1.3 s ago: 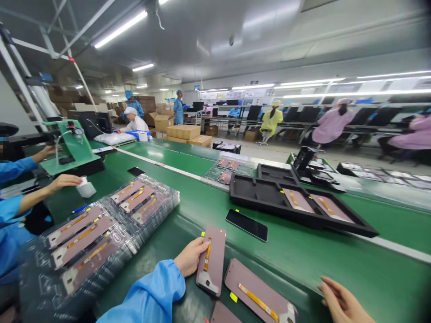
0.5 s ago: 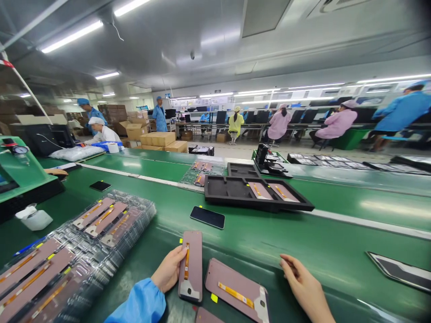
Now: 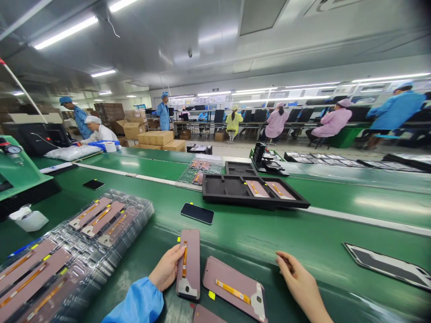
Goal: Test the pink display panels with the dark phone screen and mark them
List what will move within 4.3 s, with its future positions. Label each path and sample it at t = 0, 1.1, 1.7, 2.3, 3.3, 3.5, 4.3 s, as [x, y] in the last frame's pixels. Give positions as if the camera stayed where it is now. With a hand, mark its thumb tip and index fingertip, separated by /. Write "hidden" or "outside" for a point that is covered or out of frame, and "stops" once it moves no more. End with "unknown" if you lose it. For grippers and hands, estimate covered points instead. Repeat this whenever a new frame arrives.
pink display panel with orange flex cable: [189, 263] [189, 263] [189, 263] [189, 250] [321, 290] [318, 291] [300, 297]
black and silver phone frame: [389, 266] [389, 266] [389, 266] [389, 266] [389, 266] outside [240, 285]
left hand: [188, 248]/[191, 248] [188, 248]/[191, 248] [188, 248]/[191, 247] [184, 239]/[186, 240] unknown
right hand: [278, 259]/[276, 256] [278, 259]/[276, 257] [278, 259]/[275, 256] [278, 257]/[277, 254] [342, 261]/[271, 259] [343, 266]/[267, 274] [310, 307]/[284, 258]

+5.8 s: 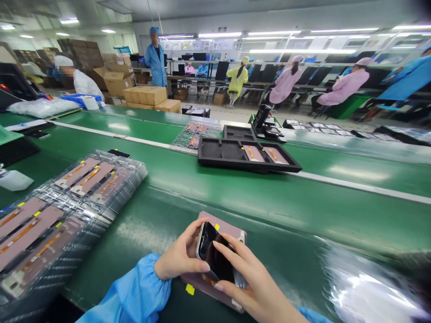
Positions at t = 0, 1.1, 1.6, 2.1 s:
pink display panel with orange flex cable: [218, 256] [219, 257] [210, 249] [210, 247]
right hand: [219, 285]/[213, 244] [220, 282]/[213, 247] [216, 254]/[209, 233] [219, 257]/[210, 245]

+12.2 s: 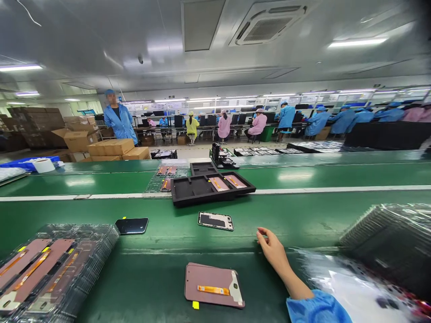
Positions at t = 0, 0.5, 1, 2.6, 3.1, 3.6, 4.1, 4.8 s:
black and silver phone frame: [215, 221] [215, 221] [215, 221] [173, 221] [174, 212] [178, 218] [191, 222] [187, 282]
right hand: [258, 233]/[257, 230] [259, 234]/[257, 231] [221, 191]/[223, 189] unknown

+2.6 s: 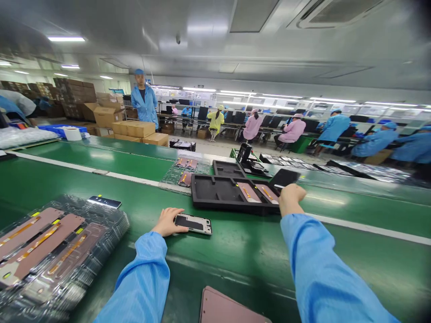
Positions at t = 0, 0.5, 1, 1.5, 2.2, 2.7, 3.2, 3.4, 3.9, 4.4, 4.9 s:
black and silver phone frame: [193, 223] [197, 215] [200, 222] [221, 235] outside outside outside outside outside outside outside
pink display panel with orange flex cable: [230, 310] [230, 310] [230, 310] [230, 310] [231, 317] outside [231, 321] [240, 317] [257, 273] [262, 294] [268, 291]
left hand: [187, 231]/[185, 211] [188, 218]/[186, 202] [193, 227]/[190, 207] [214, 246]/[211, 211] outside/[188, 271] [152, 275]/[180, 265] [165, 277]/[197, 279] [169, 280]/[204, 288] [168, 285]/[176, 262] [170, 283]/[182, 266] [170, 283]/[184, 266]

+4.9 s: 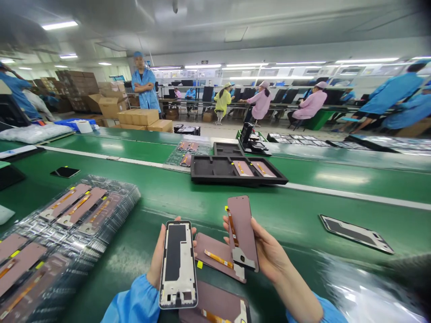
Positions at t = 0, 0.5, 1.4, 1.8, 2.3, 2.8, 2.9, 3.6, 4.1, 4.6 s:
black and silver phone frame: [179, 263] [193, 266] [205, 278] [196, 259] stops
pink display panel with orange flex cable: [242, 233] [245, 242] [216, 260] [210, 263] [208, 264] stops
left hand: [169, 224]/[180, 218] [173, 230]/[180, 218] [186, 264]/[196, 230] [194, 276]/[196, 232] [195, 277]/[197, 231] [195, 276]/[197, 231] [195, 277]/[197, 231] [195, 275]/[198, 231] [196, 280]/[198, 230] [194, 285]/[198, 234]
right hand: [246, 218]/[233, 214] [251, 227]/[232, 219] [219, 281]/[211, 243] [208, 290]/[202, 249] [208, 295]/[202, 250] [208, 298]/[202, 252] [208, 298]/[202, 252] [207, 301]/[202, 251] [207, 300]/[202, 251] [205, 309]/[202, 253]

